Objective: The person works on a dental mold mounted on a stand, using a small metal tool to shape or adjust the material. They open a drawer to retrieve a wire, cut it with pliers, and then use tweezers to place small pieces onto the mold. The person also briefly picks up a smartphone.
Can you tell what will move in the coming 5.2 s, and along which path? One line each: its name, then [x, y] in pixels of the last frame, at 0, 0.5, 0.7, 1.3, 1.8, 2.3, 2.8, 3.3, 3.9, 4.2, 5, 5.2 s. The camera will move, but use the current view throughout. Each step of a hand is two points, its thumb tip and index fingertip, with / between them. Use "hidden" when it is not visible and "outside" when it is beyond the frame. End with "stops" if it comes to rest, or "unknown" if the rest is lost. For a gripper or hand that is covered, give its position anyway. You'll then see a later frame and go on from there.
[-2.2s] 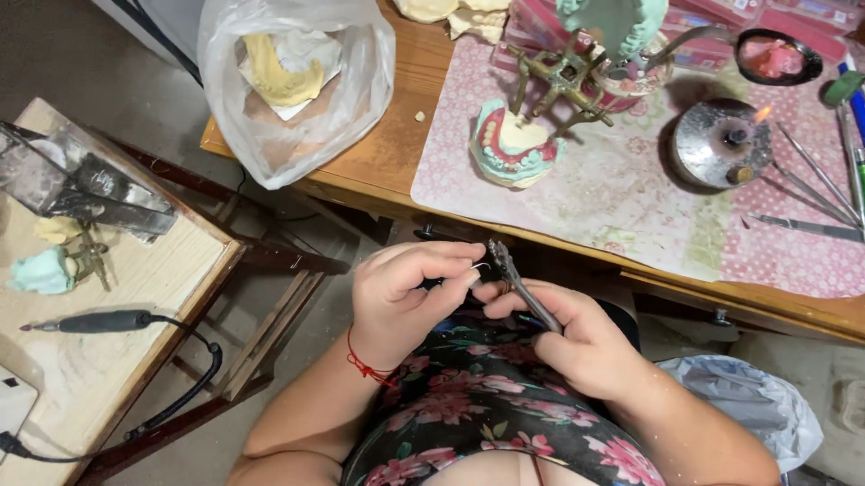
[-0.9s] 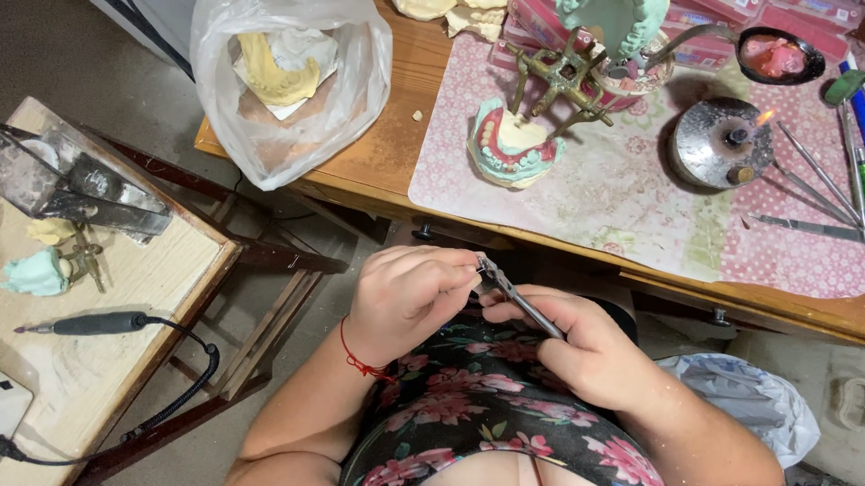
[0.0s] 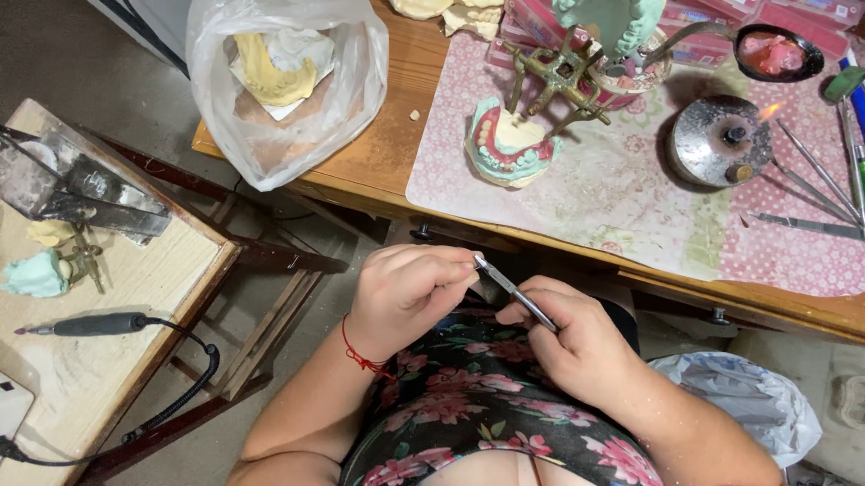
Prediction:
metal pliers: [518, 293] [516, 291] [514, 294] [520, 314] [525, 308] [546, 334] [806, 241] [811, 248] stops
small bent wire clasp: [477, 266] [477, 266] [474, 270] [480, 293] [473, 290] [497, 283] [523, 275] [553, 266] [525, 249] [527, 227] [556, 161] [565, 141]
left hand: [471, 275]/[463, 277] [479, 277]/[488, 258] [475, 279]/[486, 263] [484, 304]/[486, 291] [476, 300]/[476, 295] [494, 326]/[486, 326] [548, 262]/[548, 257] [556, 272]/[557, 261] [525, 257]/[519, 248] [519, 239]/[523, 234] [538, 219]/[526, 210] [533, 187]/[516, 144]
right hand: [544, 327]/[501, 321] [531, 316]/[508, 316] [527, 320]/[507, 321] [526, 342]/[513, 361] [542, 336]/[523, 350] [598, 362]/[564, 355] [814, 246]/[826, 254] [565, 277]/[563, 266] [534, 261]/[522, 260] [528, 262]/[519, 254] [567, 211]/[568, 215] [580, 141]/[581, 135]

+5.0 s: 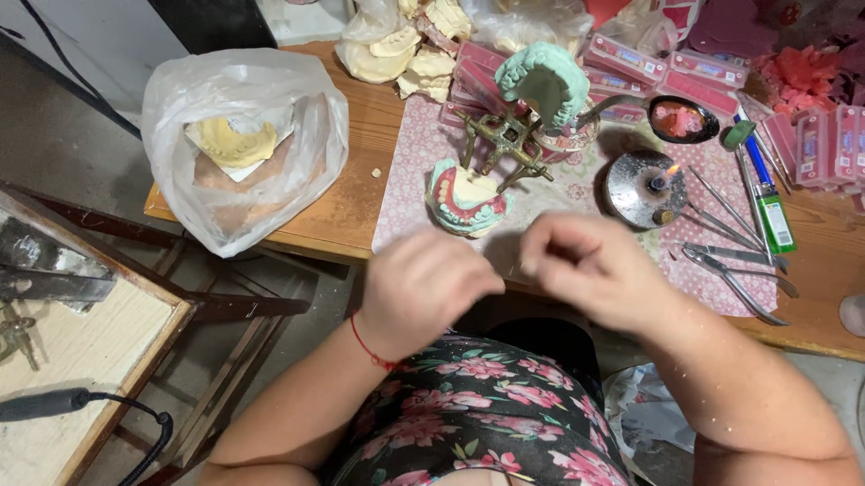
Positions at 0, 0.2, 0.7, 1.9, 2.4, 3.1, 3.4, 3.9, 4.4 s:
metal pliers: [731, 275] [731, 275] [731, 275] [731, 275] [731, 275] [731, 275] [731, 275] [737, 268] [696, 333]
small bent wire clasp: [513, 214] [519, 196] hidden hidden hidden hidden hidden hidden [535, 328]
left hand: [502, 272]/[490, 263] [493, 237]/[475, 199] [483, 232]/[472, 203] [479, 211]/[463, 209] [476, 212]/[462, 211] [488, 216]/[476, 182] [509, 332]/[514, 336] [544, 342]/[528, 346] [538, 337]/[520, 342]
right hand: [527, 261]/[527, 263] [533, 196]/[532, 190] [499, 216]/[500, 209] [494, 210]/[481, 196] [492, 211]/[482, 196] [502, 238]/[511, 236] [560, 332]/[575, 340] [748, 296]/[760, 281] [684, 354]/[632, 319]

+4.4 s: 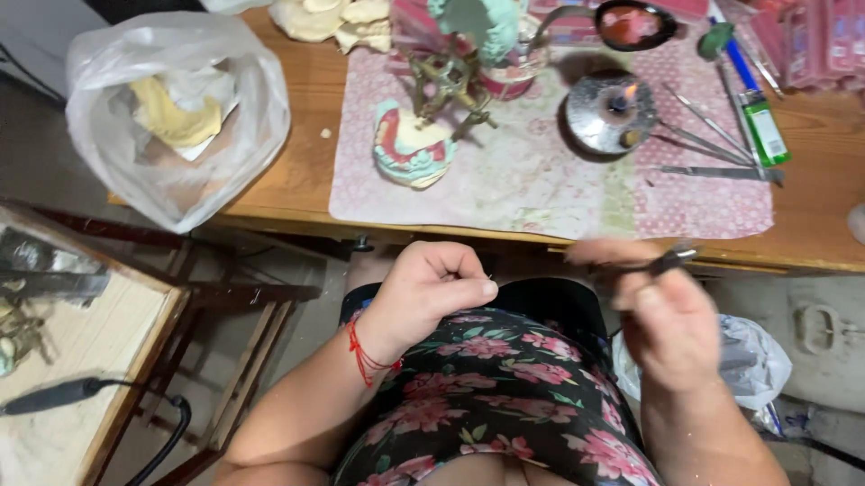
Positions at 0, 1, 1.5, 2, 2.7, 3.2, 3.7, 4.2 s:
metal pliers: [651, 265] [513, 286] [515, 285] [515, 285] [522, 284] [521, 293] [537, 310] [543, 304]
small bent wire clasp: [491, 279] [471, 289] [476, 287] [478, 285] [481, 285] [483, 294] [501, 306] [504, 299]
left hand: [495, 288]/[477, 295] [472, 300]/[472, 300] [475, 297]/[476, 295] [478, 296]/[479, 295] [481, 301]/[476, 306] [487, 304]/[466, 317] [496, 312]/[479, 329] [501, 304]/[488, 316]
right hand: [634, 287]/[587, 259] [545, 279]/[530, 289] [550, 276]/[535, 291] [550, 277]/[537, 290] [568, 284]/[561, 291] [566, 297]/[560, 302] [591, 334]/[586, 359] [596, 344]/[605, 364]

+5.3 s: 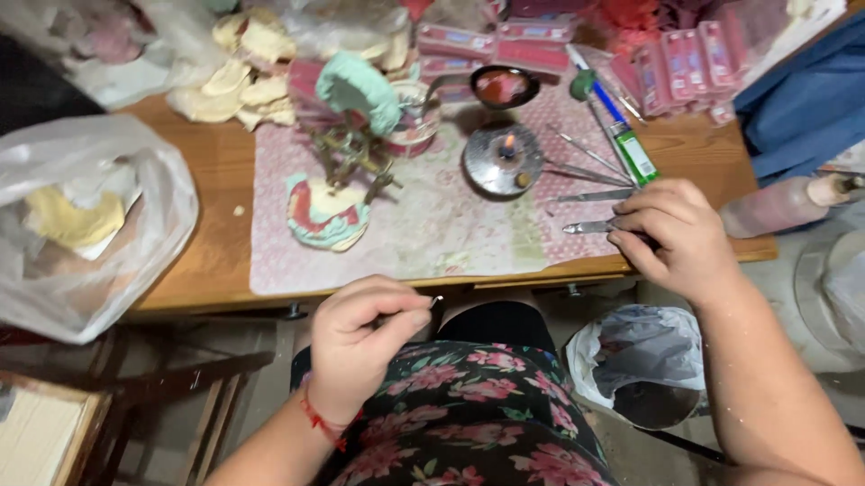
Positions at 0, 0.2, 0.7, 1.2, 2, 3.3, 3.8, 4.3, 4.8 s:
small bent wire clasp: [437, 300] [422, 294] [354, 249] [285, 203] [288, 206] [295, 205] stops
metal wax knife: [589, 171] [589, 171] [608, 154] [586, 166] [577, 166] [416, 240] [390, 257] stops
left hand: [428, 309]/[426, 307] [413, 304]/[413, 301] [290, 267]/[283, 271] [274, 204]/[270, 203] [282, 213]/[279, 206] [291, 211]/[283, 206] stops
right hand: [614, 233]/[623, 228] [605, 194]/[619, 193] [588, 207]/[606, 143] [597, 161]/[572, 159] [596, 159]/[570, 157] [425, 253]/[418, 241] [391, 281]/[381, 262] [395, 281]/[376, 258] [392, 287]/[380, 254]

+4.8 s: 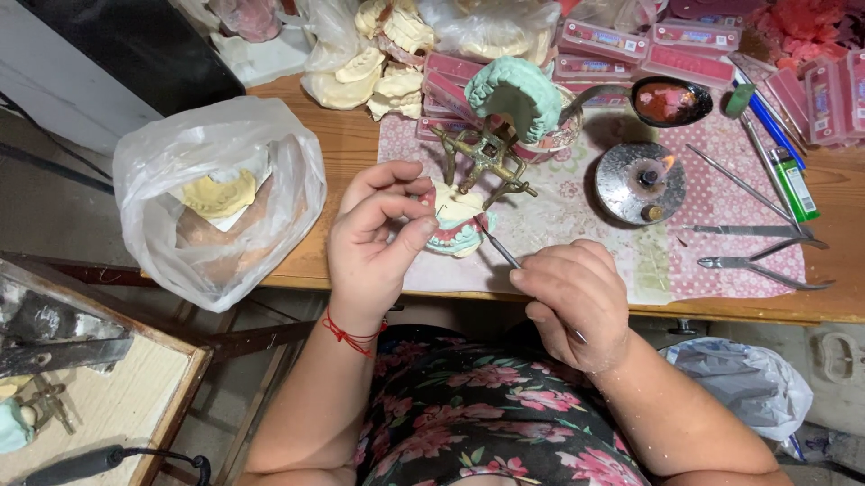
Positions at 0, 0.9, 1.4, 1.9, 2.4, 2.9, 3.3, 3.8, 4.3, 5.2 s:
metal wax knife: [528, 278] [724, 209] [529, 283] [524, 289] [525, 290] [526, 286] [591, 267] [787, 215] [742, 207] [742, 207]
left hand: [435, 219]/[427, 214] [437, 222]/[431, 216] [438, 222]/[430, 217] [436, 221]/[429, 217] [435, 221]/[428, 216] [435, 221]/[428, 216] [438, 222]/[430, 217] [440, 225]/[438, 217] [472, 254]/[472, 250] [477, 256]/[456, 225]
right hand: [530, 315]/[514, 275] [777, 211]/[728, 214] [525, 314]/[513, 280] [519, 325]/[508, 289] [520, 327]/[508, 292] [518, 319]/[508, 286] [611, 301]/[578, 274] [754, 212]/[750, 200] [583, 273]/[577, 260] [504, 242]/[497, 231]

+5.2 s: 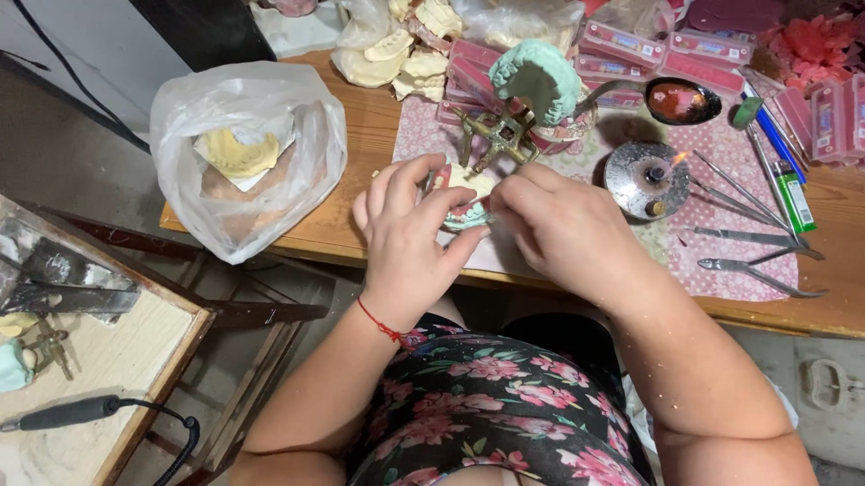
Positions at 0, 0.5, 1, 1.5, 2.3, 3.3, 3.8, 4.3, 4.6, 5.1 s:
left hand: [483, 231]/[466, 198] [482, 224]/[468, 208] [482, 222]/[465, 211] [479, 223]/[466, 211] [485, 221]/[468, 203] [485, 221]/[481, 204] [487, 225]/[478, 200] [484, 224]/[473, 202] [484, 231]/[470, 199] [355, 186]/[346, 197]
right hand: [510, 221]/[504, 209] [500, 205]/[497, 196] [539, 219]/[535, 211] [543, 223]/[538, 219] [526, 225]/[519, 225] [524, 232]/[520, 230] [525, 231]/[521, 231] [527, 229]/[524, 229] [527, 229]/[524, 229] [545, 215]/[545, 225]

